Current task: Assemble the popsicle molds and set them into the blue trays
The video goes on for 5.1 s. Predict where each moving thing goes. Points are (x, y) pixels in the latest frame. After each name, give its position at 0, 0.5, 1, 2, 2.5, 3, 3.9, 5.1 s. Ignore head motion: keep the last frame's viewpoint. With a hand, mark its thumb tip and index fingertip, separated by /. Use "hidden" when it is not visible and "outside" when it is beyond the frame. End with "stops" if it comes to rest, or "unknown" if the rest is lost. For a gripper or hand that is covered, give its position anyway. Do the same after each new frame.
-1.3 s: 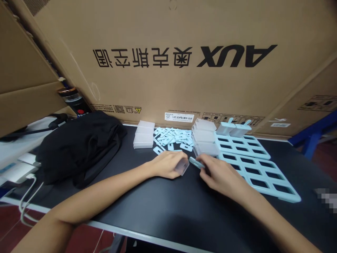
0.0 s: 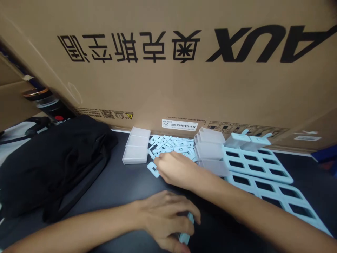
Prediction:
translucent popsicle mold cup: hidden hidden hidden (206, 196) (207, 203) (281, 147) hidden (283, 154)
blue slotted mold lid: (186, 229) (189, 232) (190, 241) (219, 198) (221, 206) (298, 142) hidden (288, 146)
blue popsicle stick: hidden hidden hidden (258, 194) (231, 204) (305, 138) hidden (298, 142)
blue slotted mold lid: (153, 169) (153, 169) (153, 169) (153, 169) (153, 169) (153, 169) (153, 169) (158, 180)
left hand: outside/(187, 230) outside/(190, 234) outside/(191, 240) (233, 215)/(216, 193) (229, 231)/(210, 193) (225, 216)/(226, 214) (219, 216)/(223, 219) (157, 190)/(154, 184)
right hand: (166, 164)/(163, 167) (161, 163)/(155, 160) (160, 169)/(158, 162) (250, 193)/(256, 189) (229, 216)/(215, 198) (296, 146)/(305, 142) unknown

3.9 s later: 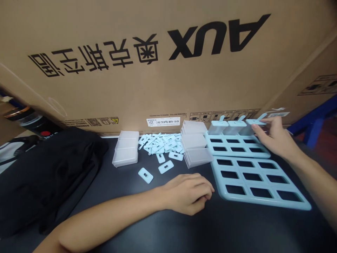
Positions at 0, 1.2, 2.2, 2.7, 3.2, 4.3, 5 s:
translucent popsicle mold cup: (199, 156) (199, 156) (208, 176) (190, 185) (187, 188) (159, 198) (159, 187)
blue slotted mold lid: (145, 175) (148, 175) (187, 189) (185, 192) (180, 191) (176, 199) (166, 190)
left hand: (203, 198)/(207, 200) (145, 186)/(143, 181) (182, 202)/(180, 187) (183, 205)/(177, 183) (185, 204)/(181, 183) (156, 213)/(159, 187) (163, 212)/(159, 192)

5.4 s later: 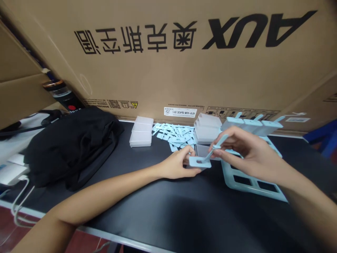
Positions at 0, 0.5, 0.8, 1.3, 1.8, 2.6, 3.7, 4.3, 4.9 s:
translucent popsicle mold cup: (194, 161) (194, 162) (194, 162) (195, 164) (195, 164) (231, 139) (232, 131) stops
blue slotted mold lid: (200, 162) (200, 161) (200, 160) (200, 160) (201, 161) (244, 133) (239, 126) stops
blue popsicle stick: (216, 148) (211, 152) (219, 150) (218, 154) (208, 158) (250, 131) (243, 125) hidden hidden
translucent popsicle mold cup: (204, 150) (204, 150) (204, 150) (204, 150) (204, 150) (204, 150) (204, 150) (204, 150) (213, 165)
blue slotted mold lid: hidden hidden hidden hidden hidden hidden (187, 151) (190, 152) (193, 166)
left hand: (200, 173)/(191, 160) (202, 173)/(191, 159) (202, 172)/(191, 159) (201, 173)/(192, 159) (202, 173)/(192, 159) (203, 177)/(202, 162) (200, 175)/(202, 168) (190, 160)/(191, 150) (192, 169)/(194, 165)
right hand: (216, 152)/(217, 145) (215, 157)/(214, 154) (224, 155)/(223, 154) (224, 157)/(224, 158) (212, 160)/(210, 160) (244, 141)/(244, 132) (240, 127)/(245, 129) (227, 146)/(226, 141) (217, 170)/(213, 163)

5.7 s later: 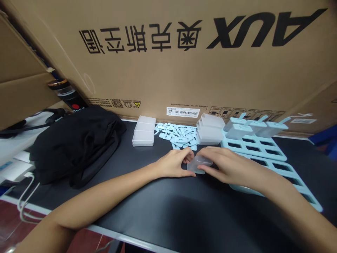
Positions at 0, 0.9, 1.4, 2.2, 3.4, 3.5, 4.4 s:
translucent popsicle mold cup: (199, 164) (195, 166) (221, 169) (234, 165) (247, 164) (250, 167) hidden
blue slotted mold lid: (194, 172) (191, 171) (207, 170) (215, 165) (224, 155) (229, 157) hidden
blue popsicle stick: hidden hidden hidden (185, 131) (216, 149) (222, 151) hidden
left hand: (196, 179)/(193, 160) (194, 178)/(193, 163) (172, 129)/(180, 129) (182, 132)/(181, 132) (216, 151)/(221, 153) (224, 155)/(230, 157) (238, 183)/(243, 173)
right hand: (202, 165)/(201, 164) (203, 168)/(199, 166) (222, 173)/(223, 167) (232, 168)/(234, 162) (239, 164)/(239, 158) (238, 167)/(239, 160) unknown

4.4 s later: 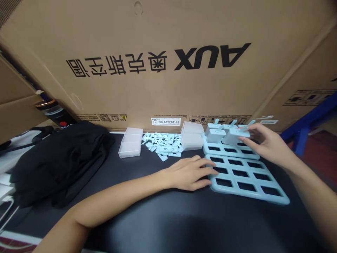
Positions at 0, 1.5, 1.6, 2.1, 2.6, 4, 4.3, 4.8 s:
translucent popsicle mold cup: (193, 141) (190, 141) (190, 142) (157, 188) (160, 187) (171, 174) (170, 184) (170, 190)
blue slotted mold lid: hidden hidden hidden hidden (172, 151) (176, 173) (175, 183) (177, 189)
left hand: (212, 183)/(217, 174) (189, 147)/(184, 136) (188, 149)/(183, 136) (159, 200)/(165, 184) (164, 199)/(169, 182) (184, 188)/(180, 164) (179, 190)/(179, 176) (180, 205)/(183, 182)

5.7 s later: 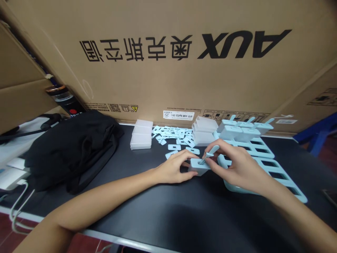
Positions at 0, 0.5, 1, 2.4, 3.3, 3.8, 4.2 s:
translucent popsicle mold cup: (197, 169) (195, 169) (208, 170) (265, 139) stops
blue slotted mold lid: (201, 164) (203, 168) (215, 168) (277, 133) (270, 133) stops
blue popsicle stick: (210, 153) (204, 168) (220, 168) (287, 130) (276, 128) stops
left hand: (198, 176)/(200, 161) (199, 175)/(200, 168) (202, 175)/(202, 158) (196, 165)/(189, 158) (195, 165)/(190, 151) (196, 166)/(192, 151) (196, 167)/(191, 154)
right hand: (208, 159)/(208, 155) (209, 182)/(204, 167) (224, 173)/(214, 164) (282, 141)/(280, 133) (268, 135)/(273, 134) (228, 138)/(225, 137) (206, 129)/(204, 121)

